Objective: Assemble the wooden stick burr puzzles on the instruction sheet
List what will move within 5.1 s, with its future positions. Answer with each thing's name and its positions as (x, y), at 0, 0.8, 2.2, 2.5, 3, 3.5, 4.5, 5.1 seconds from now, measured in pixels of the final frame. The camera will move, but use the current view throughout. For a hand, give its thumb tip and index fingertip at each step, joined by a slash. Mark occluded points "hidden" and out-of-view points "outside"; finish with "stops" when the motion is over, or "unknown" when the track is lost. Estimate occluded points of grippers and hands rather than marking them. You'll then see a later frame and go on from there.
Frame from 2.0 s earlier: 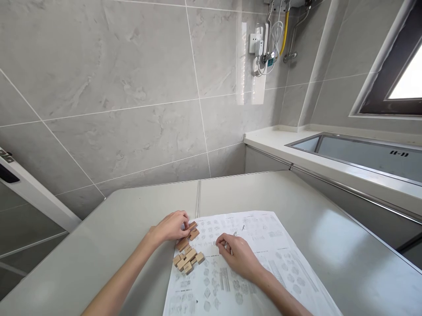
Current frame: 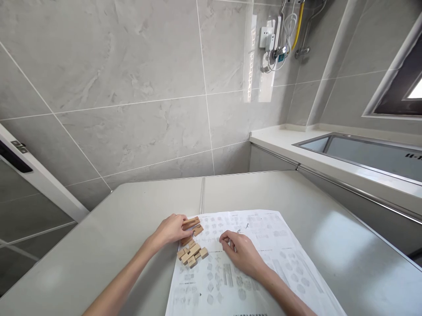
dark slotted wooden slat: (190, 222) (206, 218) (217, 229) (217, 230) (216, 236) (210, 231) (217, 233) (218, 234)
dark notched wooden slat: (194, 226) (207, 224) (238, 228) (233, 231) (228, 265) (221, 230) (225, 232) (225, 232)
dark notched wooden slat: (193, 234) (210, 230) (251, 226) (246, 227) (233, 250) (238, 241) (245, 231) (246, 232)
left hand: (193, 233)/(184, 231) (210, 230)/(199, 231) (222, 225)/(225, 229) (222, 226)/(225, 227) (230, 234)/(229, 243) (216, 223)/(214, 238) (218, 222)/(224, 232) (216, 223)/(228, 233)
right hand: (225, 240)/(221, 246) (220, 236)/(216, 227) (240, 216)/(237, 220) (234, 221)/(230, 229) (224, 266)/(239, 278) (232, 250)/(239, 253) (234, 224)/(237, 234) (234, 226)/(240, 236)

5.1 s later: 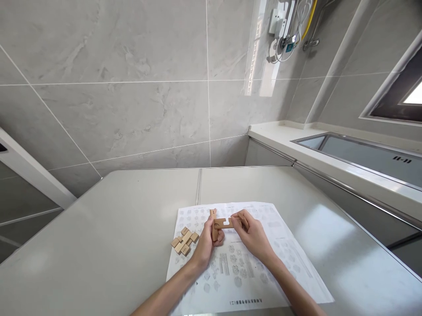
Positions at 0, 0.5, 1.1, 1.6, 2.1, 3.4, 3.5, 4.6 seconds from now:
dark slotted wooden slat: (214, 225) (214, 223) (213, 217) (221, 220) (224, 218) (219, 218) (219, 218) (223, 226)
dark notched wooden slat: (225, 223) (225, 228) (223, 222) (215, 221) (216, 215) (216, 217) (215, 217) (220, 221)
dark notched wooden slat: (243, 223) (238, 225) (235, 225) (234, 229) (236, 225) (235, 221) (238, 220) (233, 218)
left hand: (213, 214)/(224, 224) (213, 215)/(218, 207) (221, 225)/(216, 204) (227, 236)/(224, 210) (224, 230)/(227, 212) (215, 217)/(222, 217) (215, 218)/(222, 218) (222, 221)/(227, 224)
right hand: (231, 218)/(237, 227) (226, 221)/(232, 230) (226, 221)/(228, 225) (221, 225)/(227, 231) (225, 219)/(227, 226) (235, 212)/(228, 218) (233, 214)/(229, 216) (239, 211)/(240, 220)

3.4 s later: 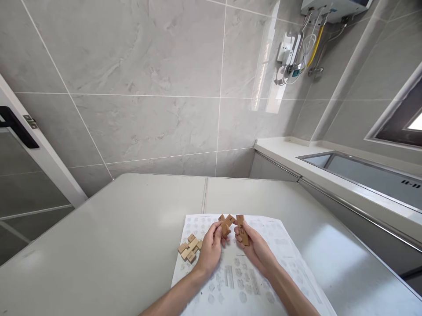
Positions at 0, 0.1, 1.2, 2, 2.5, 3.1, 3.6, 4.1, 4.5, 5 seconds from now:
dark slotted wooden slat: (228, 225) (227, 225) (232, 233) (228, 233) (227, 235) (230, 242) (248, 224) (268, 215) (274, 217) (274, 217)
dark notched wooden slat: (224, 224) (224, 224) (229, 227) (230, 231) (230, 232) (233, 242) (248, 225) (268, 215) (274, 217) (274, 217)
dark notched wooden slat: (243, 229) (246, 228) (242, 225) (238, 227) (236, 230) (235, 239) (249, 225) (268, 215) (274, 217) (274, 217)
left hand: (223, 224)/(229, 225) (224, 224)/(229, 226) (230, 228)/(234, 232) (231, 231)/(233, 234) (228, 235)/(227, 225) (239, 243)/(230, 233) (243, 246)/(238, 225) (245, 254)/(244, 241) (245, 256)/(247, 250) (239, 264)/(246, 263)
right hand: (242, 220)/(235, 227) (240, 223)/(236, 225) (247, 220)/(246, 230) (242, 223)/(241, 233) (236, 229)/(234, 238) (236, 231)/(237, 242) (248, 224)/(252, 233) (264, 218)/(267, 216) (256, 219)/(259, 224) (241, 224)/(243, 232)

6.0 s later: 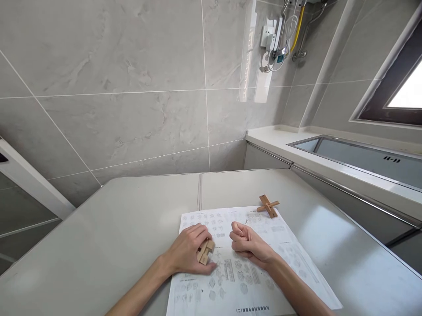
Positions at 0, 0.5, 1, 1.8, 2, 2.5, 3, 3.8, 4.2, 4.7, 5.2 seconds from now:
light notched wooden block: (200, 249) (207, 249) (213, 250) (211, 241) stops
light wooden block with a narrow notch: (203, 250) (224, 255) (218, 261) stops
light notched wooden block: (208, 253) (230, 257) (229, 257) (231, 238) (230, 228) (223, 239) (222, 243) (217, 241) (216, 243) stops
left hand: (212, 267)/(209, 248) (240, 279)/(228, 252) (220, 275)/(218, 243) (220, 260)/(215, 231) (220, 260)/(215, 231) (227, 262)/(219, 235) (228, 264)/(219, 236) (228, 262)/(219, 237) (227, 260)/(218, 237) (225, 257)/(217, 233) (225, 257)/(217, 233)
right hand: (233, 250)/(244, 237) (238, 249)/(249, 237) (229, 238)/(238, 239) (232, 234)/(229, 231) (231, 227)/(232, 225) (223, 240)/(227, 238) (223, 242)/(221, 237) (223, 243)/(224, 238) (222, 247)/(221, 241) (222, 238)/(221, 242) (222, 240)/(221, 243)

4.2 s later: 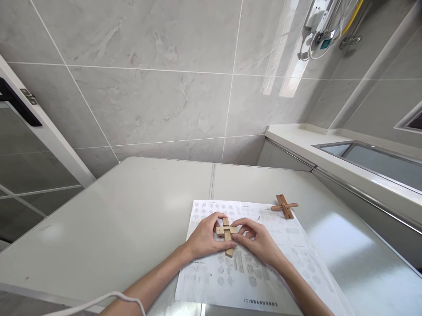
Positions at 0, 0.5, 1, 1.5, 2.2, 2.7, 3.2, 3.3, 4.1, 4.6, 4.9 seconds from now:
light notched wooden block: (227, 230) (226, 228) (227, 228) (227, 229) (228, 224) (221, 210) (219, 209) (220, 209) (222, 211) (222, 212) (226, 217)
light wooden block with a narrow notch: (230, 249) (230, 249) (230, 249) (230, 249) (230, 249) (230, 249) (230, 249) (230, 244) (234, 232) (246, 215) (246, 213)
light notched wooden block: (227, 230) (225, 230) (226, 231) (226, 232) (226, 226) (221, 214) (219, 213) (219, 214) (221, 216) (220, 216) (224, 221)
left hand: (237, 247)/(229, 225) (235, 244)/(228, 221) (235, 245)/(229, 220) (236, 246)/(229, 221) (235, 240)/(229, 212) (225, 216)/(223, 215) (224, 214)/(222, 214) (224, 215)/(223, 213) (225, 218)/(224, 216) (224, 215)/(223, 212) (228, 218)/(225, 219)
right hand: (233, 234)/(231, 228) (235, 226)/(231, 229) (235, 228)/(231, 230) (235, 228)/(231, 233) (235, 227)/(232, 229) (235, 227)/(235, 223) (232, 233)/(232, 232) (231, 238)/(231, 231) (230, 244)/(231, 225) (241, 223)/(244, 204) (252, 211)/(246, 203)

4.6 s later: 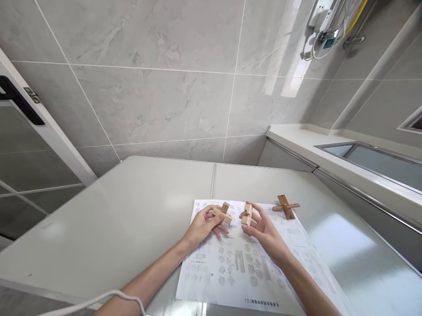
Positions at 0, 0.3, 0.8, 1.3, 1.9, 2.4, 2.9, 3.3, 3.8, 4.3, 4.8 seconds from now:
light notched wooden block: (223, 212) (227, 217) (234, 231) (233, 232) (231, 239) (229, 237) (230, 240) (229, 244) (229, 227) (231, 229) (230, 223)
light wooden block with a narrow notch: (247, 214) (248, 212) (252, 217) (241, 221) (228, 231) (225, 229) (227, 232) (228, 237) (229, 227) (231, 228) (231, 223)
light notched wooden block: (222, 216) (225, 220) (230, 232) (227, 231) (228, 235) (228, 233) (230, 235) (230, 238) (230, 229) (232, 230) (230, 224)
left hand: (226, 214)/(224, 211) (229, 218)/(227, 218) (235, 227)/(235, 221) (232, 224)/(236, 219) (230, 221)/(237, 226) (223, 214)/(224, 227) (226, 221)/(220, 230) (229, 223)/(226, 228) (231, 229)/(229, 220) (241, 244)/(237, 222) (237, 235)/(234, 215)
right hand: (243, 223)/(246, 203) (253, 211)/(247, 202) (255, 209)/(247, 205) (241, 220)/(237, 219) (234, 232)/(233, 228) (234, 231)/(236, 230) (234, 237)/(234, 235) (233, 240)/(231, 238) (236, 227)/(237, 231) (239, 225)/(238, 228) (240, 220)/(235, 222)

